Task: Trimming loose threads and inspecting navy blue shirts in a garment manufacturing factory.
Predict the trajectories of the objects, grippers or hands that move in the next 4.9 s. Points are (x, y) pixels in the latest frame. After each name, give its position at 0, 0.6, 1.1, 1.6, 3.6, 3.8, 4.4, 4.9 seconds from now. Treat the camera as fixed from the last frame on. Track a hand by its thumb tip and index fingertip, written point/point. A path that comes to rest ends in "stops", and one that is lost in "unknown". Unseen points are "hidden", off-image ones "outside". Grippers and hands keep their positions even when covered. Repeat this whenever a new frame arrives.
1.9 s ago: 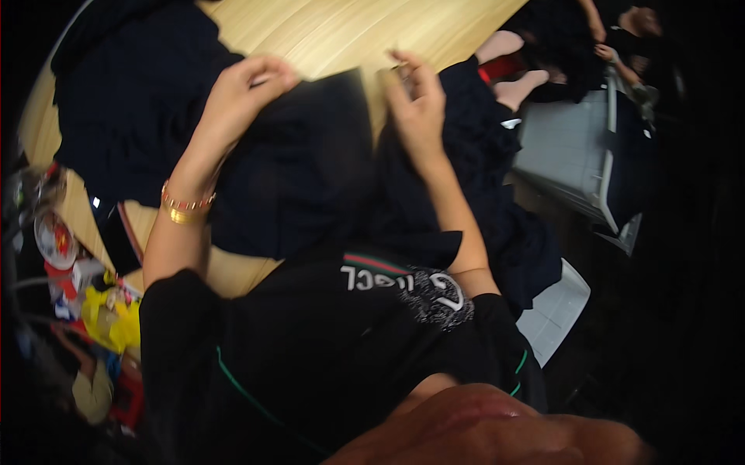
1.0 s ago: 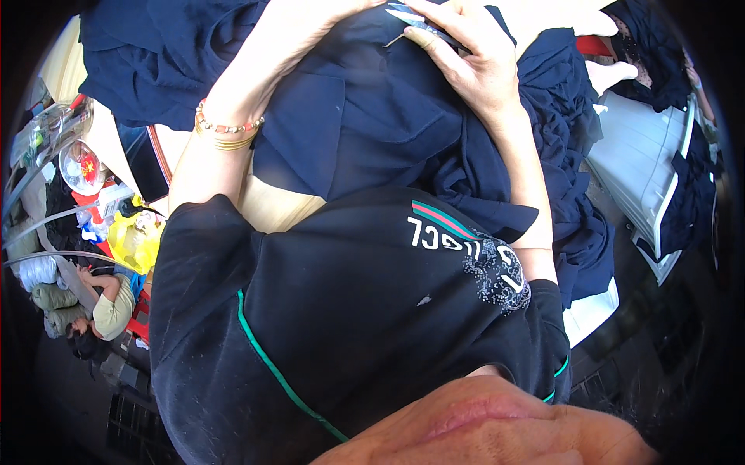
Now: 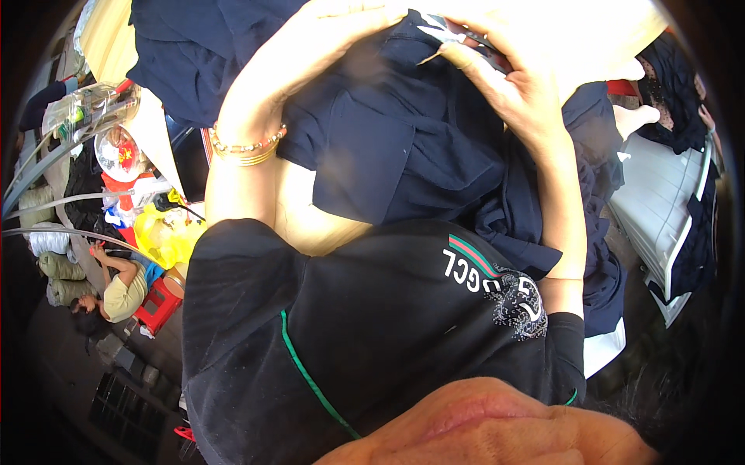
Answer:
thread snips: (456, 35) (444, 33) (491, 29) (379, 13) (555, 60) (544, 64) (511, 78) (475, 95)
navy blue shirt: (367, 122) (375, 123) (364, 112) (352, 120) hidden (345, 102) (368, 113) (337, 103)
left hand: (386, 19)/(399, 23) (356, 13)/(370, 7) (313, 8)/(328, 8) outside unknown
right hand: (448, 56)/(448, 18) (420, 47)/(420, 18) (459, 26)/(455, 18) (370, 25)/outside (565, 21)/(551, 22) (559, 15)/(543, 2) (526, 15)/(519, 7) (445, 135)/(447, 85)

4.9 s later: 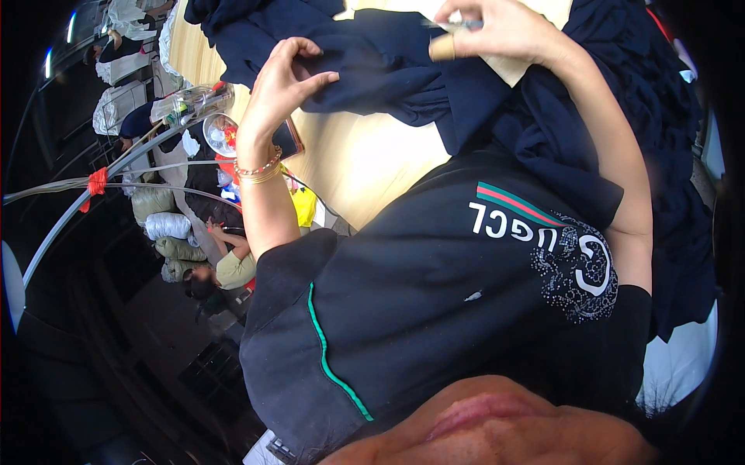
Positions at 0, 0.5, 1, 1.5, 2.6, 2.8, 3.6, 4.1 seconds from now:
thread snips: (463, 23) (455, 50) (634, 45) hidden outside outside outside outside
navy blue shirt: (372, 67) (381, 65) (411, 62) (431, 74) (448, 64) (452, 65) (457, 53) (445, 63)
left hand: (333, 75)/(318, 51) (325, 52)/(317, 47) (271, 138)/(268, 129) outside outside outside outside outside
right hand: (435, 61)/(448, 26) (458, 68)/(479, 53) (610, 102)/(595, 75) outside outside outside outside outside

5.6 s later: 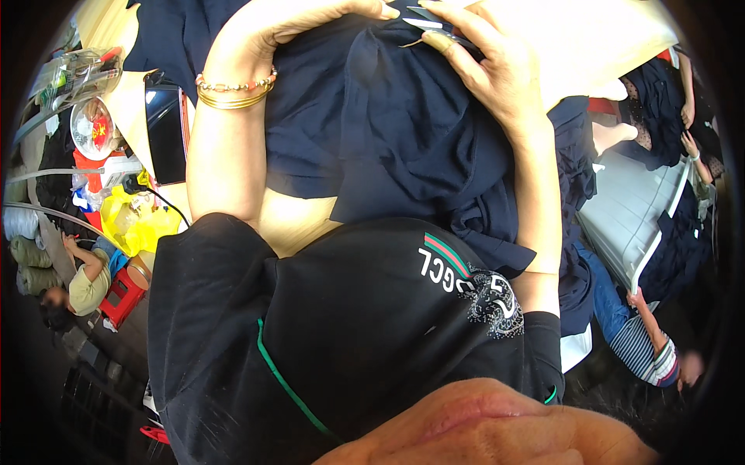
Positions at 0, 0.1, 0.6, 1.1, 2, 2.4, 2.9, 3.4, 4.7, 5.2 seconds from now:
thread snips: (436, 27) (427, 25) (464, 33) (504, 85) (506, 131) (507, 113) (466, 101) (486, 113) hidden (693, 189)
navy blue shirt: (384, 128) (381, 130) (374, 112) (365, 108) (379, 133) (386, 141) (384, 147) (391, 148) outside outside
navy blue shirt: hidden hidden hidden hidden hidden hidden hidden hidden (520, 222) (533, 252)
left hand: (372, 11)/(375, 10) (371, 13)/(376, 12) (389, 32)/(404, 24) (326, 15)/(377, 7) (362, 49)/(395, 33) (379, 69)/(421, 61) (400, 72)/(428, 58) (390, 68)/(428, 64) (552, 179)/(568, 173) (542, 238)/(580, 232)
right hand: (433, 36)/(433, 2) (425, 34)/(425, 1) (450, 41)/(455, 17) (497, 90)/(507, 73) (507, 128)/(519, 127) (485, 127)/(498, 91) (460, 117)/(466, 83) (482, 131)/(501, 113) unknown

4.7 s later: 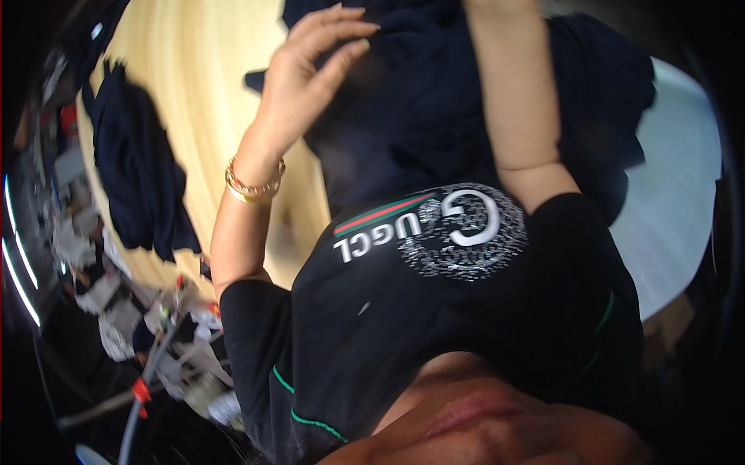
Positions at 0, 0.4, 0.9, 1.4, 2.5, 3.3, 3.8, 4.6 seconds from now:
navy blue shirt: (407, 105) (470, 99) (498, 140) (400, 63) (430, 76) (455, 44) (354, 47) (446, 36)
left hand: (358, 51)/(363, 22) (476, 70)/(496, 10) (529, 47)/(558, 27) (266, 80)/(262, 39) (393, 40)/(363, 23) unknown

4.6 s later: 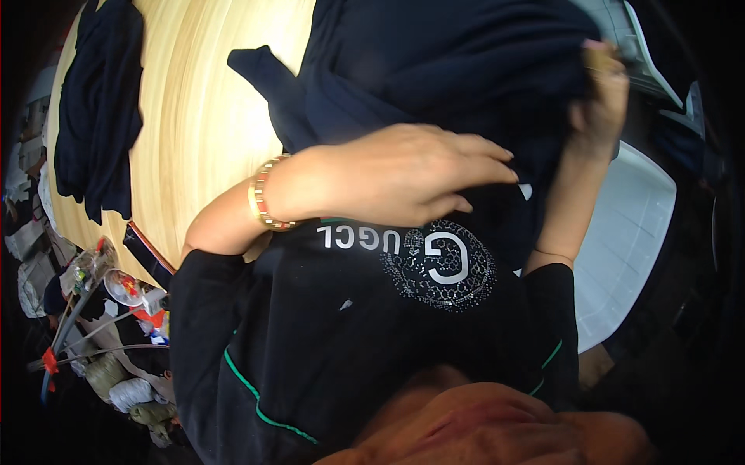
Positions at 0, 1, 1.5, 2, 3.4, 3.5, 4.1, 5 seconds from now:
thread snips: hidden hidden hidden hidden (569, 51) (571, 50) (556, 43) (553, 38)
navy blue shirt: (442, 76) (672, 197) outside (427, 72) (467, 120) (468, 119) (478, 111) (473, 107)
left hand: (460, 205)/(507, 175) (565, 256)/(615, 186) unknown

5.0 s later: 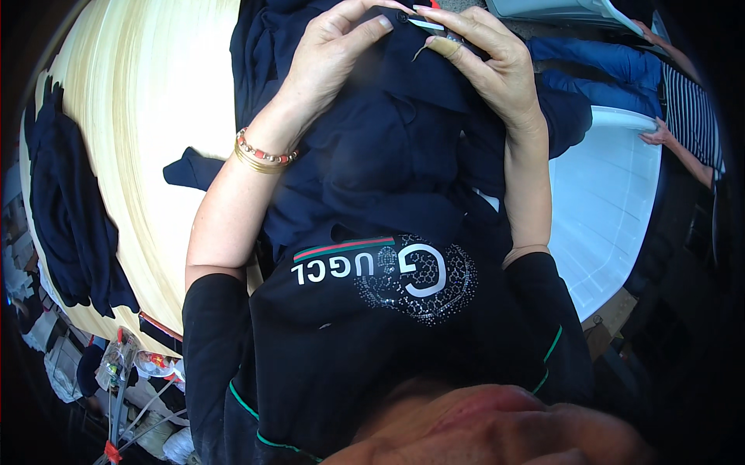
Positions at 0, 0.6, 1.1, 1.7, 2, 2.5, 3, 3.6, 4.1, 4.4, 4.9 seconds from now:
thread snips: (442, 31) (440, 31) (481, 18) (442, 26) (444, 28) (462, 27) (505, 16) (453, 22) (482, 27) (458, 41) (430, 55)
left hand: (386, 23)/(404, 13) (389, 24)/(405, 12) (398, 12)/(407, 5) outside/(386, 10) (385, 1)/(400, 20) (393, 11)/(416, 20) (380, 25)/(394, 14) (402, 24)/(421, 20) (407, 41)/(404, 48) (391, 26)/(388, 42) (391, 23)/(387, 33)
right hand: (430, 45)/(421, 10) (431, 46)/(421, 8) (449, 15)/outside (418, 41)/outside (427, 37)/outside (418, 30)/(423, 7) (471, 7)/outside (438, 29)/outside (448, 29)/(459, 32) (428, 49)/(430, 20) (415, 66)/(412, 34)

